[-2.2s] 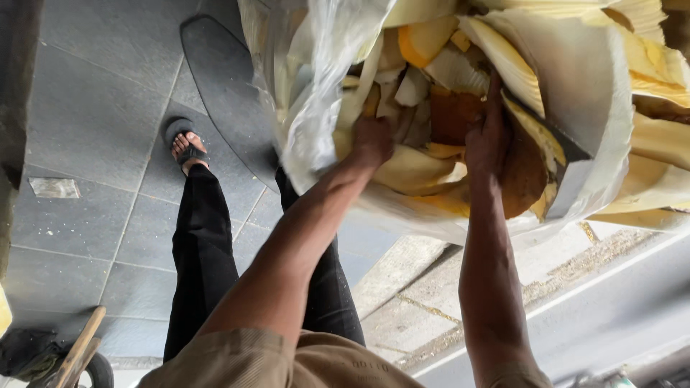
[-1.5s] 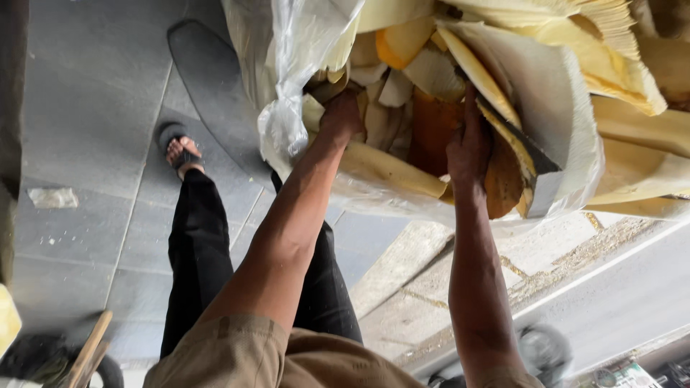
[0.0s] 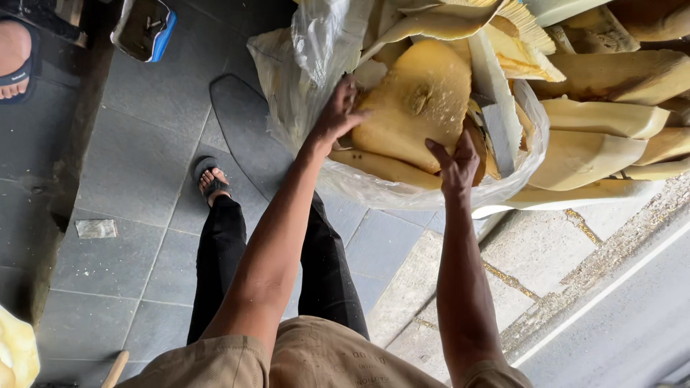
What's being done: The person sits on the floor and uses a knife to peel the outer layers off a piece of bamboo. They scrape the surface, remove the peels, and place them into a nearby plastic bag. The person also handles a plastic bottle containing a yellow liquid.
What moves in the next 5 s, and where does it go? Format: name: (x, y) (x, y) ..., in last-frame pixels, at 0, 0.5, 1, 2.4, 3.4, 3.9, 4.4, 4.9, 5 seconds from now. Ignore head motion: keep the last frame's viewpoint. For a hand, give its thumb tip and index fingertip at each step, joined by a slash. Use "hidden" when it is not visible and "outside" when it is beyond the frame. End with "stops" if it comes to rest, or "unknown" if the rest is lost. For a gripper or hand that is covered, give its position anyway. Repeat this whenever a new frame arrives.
oval yellow-orange ribbed foam piece: (415, 105) (439, 126) (421, 117) (470, 128) (468, 139) (379, 191) (377, 226) (524, 199) (613, 226)
stained tan ribbed foam sheet: hidden hidden hidden hidden hidden (403, 80) (378, 121) (532, 118) (558, 118)
clear plastic bag of foam scraps: (404, 97) (395, 127) (402, 134) (420, 93) (421, 82) (411, 83) (411, 83) (407, 90) (392, 91)
left hand: (387, 123)/(367, 88) (376, 205)/(374, 206) (338, 187)/(337, 156) (349, 20)/outside (425, 5)/outside (343, 128)/(369, 100) (322, 166)/(359, 162) (291, 82)/(265, 39) (332, 120)/(276, 81)
right hand: (429, 148)/(445, 134) (445, 158)/(465, 132) (434, 160)/(432, 155) (483, 165)/(485, 158) (469, 183)/(479, 164) (412, 227)/(393, 201) (421, 253)/(395, 227) (507, 233)/(540, 210) (546, 243)/(575, 223)

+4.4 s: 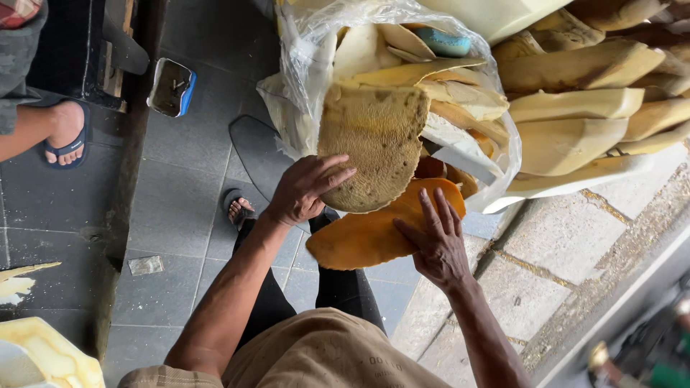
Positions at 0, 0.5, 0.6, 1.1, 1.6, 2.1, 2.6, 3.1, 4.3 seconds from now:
oval yellow-orange ribbed foam piece: (383, 230) (509, 195) (593, 208) (583, 228) (515, 263) (206, 342) outside outside outside
stained tan ribbed foam sheet: (370, 145) (499, 123) (523, 119) (531, 160) (445, 204) (164, 369) outside outside outside
clear plastic bag of foam scraps: (394, 108) (394, 113) (383, 113) (376, 111) (376, 111) (376, 111) (376, 111) hidden hidden
left hand: (331, 187)/(359, 180) (298, 125)/(275, 96) (335, 148)/(286, 123) (353, 155)/(340, 133) (321, 231)/(300, 202) outside outside outside outside
right hand: (424, 248)/(398, 228) (496, 222)/(519, 198) (533, 226)/(555, 205) (572, 251)/(571, 233) (505, 272)/(509, 233) (230, 325)/(224, 304) outside/(27, 355) outside outside

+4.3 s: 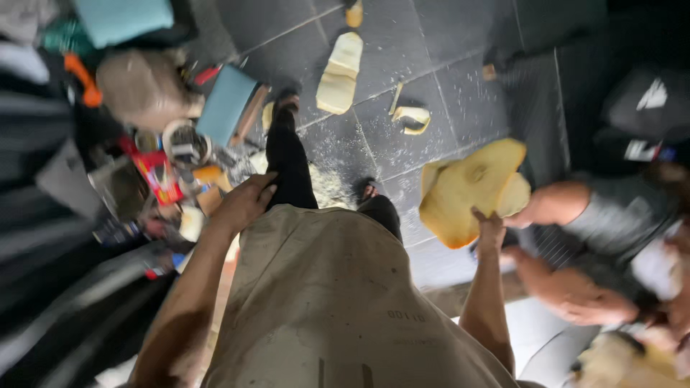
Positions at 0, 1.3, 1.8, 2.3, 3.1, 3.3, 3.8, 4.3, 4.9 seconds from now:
oval yellow-orange ribbed foam piece: (470, 192) (346, 160) (309, 133) (294, 193) (260, 188) stops
stained tan ribbed foam sheet: (433, 179) (344, 134) (315, 101) (318, 104) (319, 113) (306, 137) (282, 215) (256, 206) (285, 222)
long carved white and tan foam block: (340, 73) (340, 73) (340, 73) (340, 73) (340, 73) (340, 73) (340, 73) (339, 81) (346, 125)
left hand: (275, 192)/(279, 181) (339, 102)/(354, 103) (325, 114)/(330, 115) (328, 89)/(346, 89) (338, 98)/(344, 94) (317, 122)/(327, 120) (310, 106)/(317, 96) (325, 98)/(329, 98) (315, 109)/(328, 113)
right hand: (468, 207)/(482, 210) (360, 179)/(363, 178) (321, 167)/(333, 164) (292, 212)/(299, 225) (254, 198)/(259, 213) (276, 205)/(286, 208) (260, 223)/(270, 232) (242, 210)/(248, 218) (268, 223)/(273, 223)

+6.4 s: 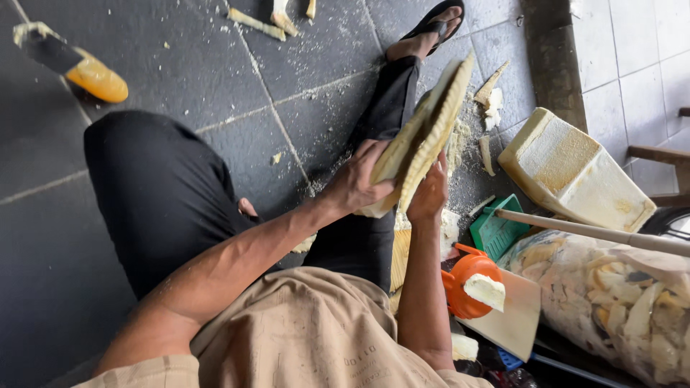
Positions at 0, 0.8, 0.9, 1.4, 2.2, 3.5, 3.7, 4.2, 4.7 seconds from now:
stained tan ribbed foam sheet: (437, 131) (441, 130) (453, 147) (463, 146) (502, 128) (490, 142) (438, 116) (456, 125) (447, 109)
long carved white and tan foam block: (404, 145) (417, 134) (419, 141) (454, 140) (444, 122) (430, 122) (410, 140) (434, 127) (414, 133)
left hand: (394, 188)/(395, 153) (403, 198)/(407, 152) (407, 201)/(411, 157) (407, 208)/(424, 164) (386, 176)/(383, 134) (389, 176)/(384, 132) (387, 182)/(392, 137) (400, 184)/(403, 140) (415, 181)/(426, 125)
right hand: (436, 170)/(442, 151) (424, 173)/(408, 157) (422, 174)/(409, 158) (461, 158)/(480, 130) (480, 187)/(519, 155) (480, 176)/(479, 165) (452, 161)/(460, 140) (445, 150)/(471, 132) (441, 161)/(462, 127)

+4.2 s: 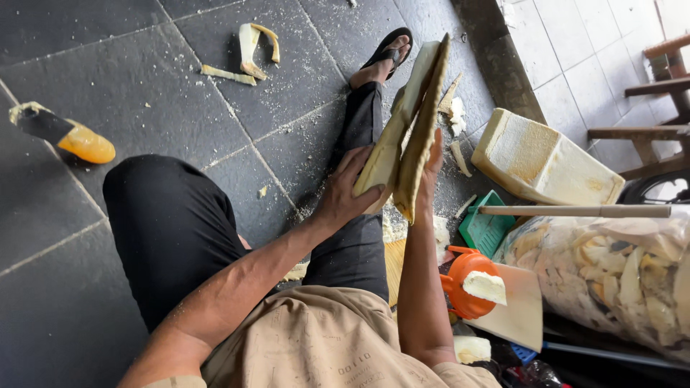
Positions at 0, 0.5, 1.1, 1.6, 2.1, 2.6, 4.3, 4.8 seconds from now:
stained tan ribbed foam sheet: (423, 129) (412, 115) (437, 101) (443, 99) (408, 110) (370, 103) (389, 235) (389, 235)
long carved white and tan foam block: (397, 129) (388, 133) (404, 110) (409, 107) (378, 150) (370, 158) hidden (221, 122)
left hand: (380, 188)/(376, 149) (392, 182)/(393, 132) (424, 202)/(410, 130) (420, 203)/(408, 131) (394, 196)/(384, 125) (345, 157)/(349, 126) unknown
right hand: (416, 153)/(437, 133) (412, 161)/(426, 129) (419, 151)/(430, 115) (420, 150)/(431, 113) (412, 146)/(421, 116) (377, 177)/(381, 122) (480, 292)/(494, 282) (499, 339)/(515, 344)

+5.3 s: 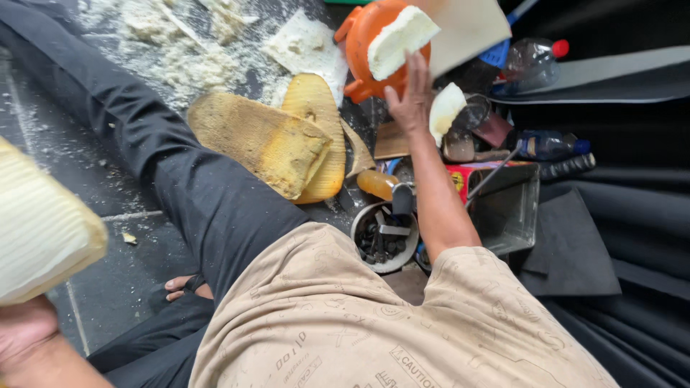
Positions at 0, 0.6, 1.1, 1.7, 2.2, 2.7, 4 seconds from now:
long carved white and tan foam block: (37, 242) (70, 231) outside outside stops
thin white foam slice: (401, 42) (406, 15) (101, 102) (136, 238) (87, 262) (101, 240) (93, 250)
right hand: (387, 86)/(404, 45) (438, 45)/(441, 16) (150, 107)/(149, 112) (82, 232)/(80, 229) (1, 277)/(21, 253) (72, 239)/(76, 212) (61, 237)/(69, 229)

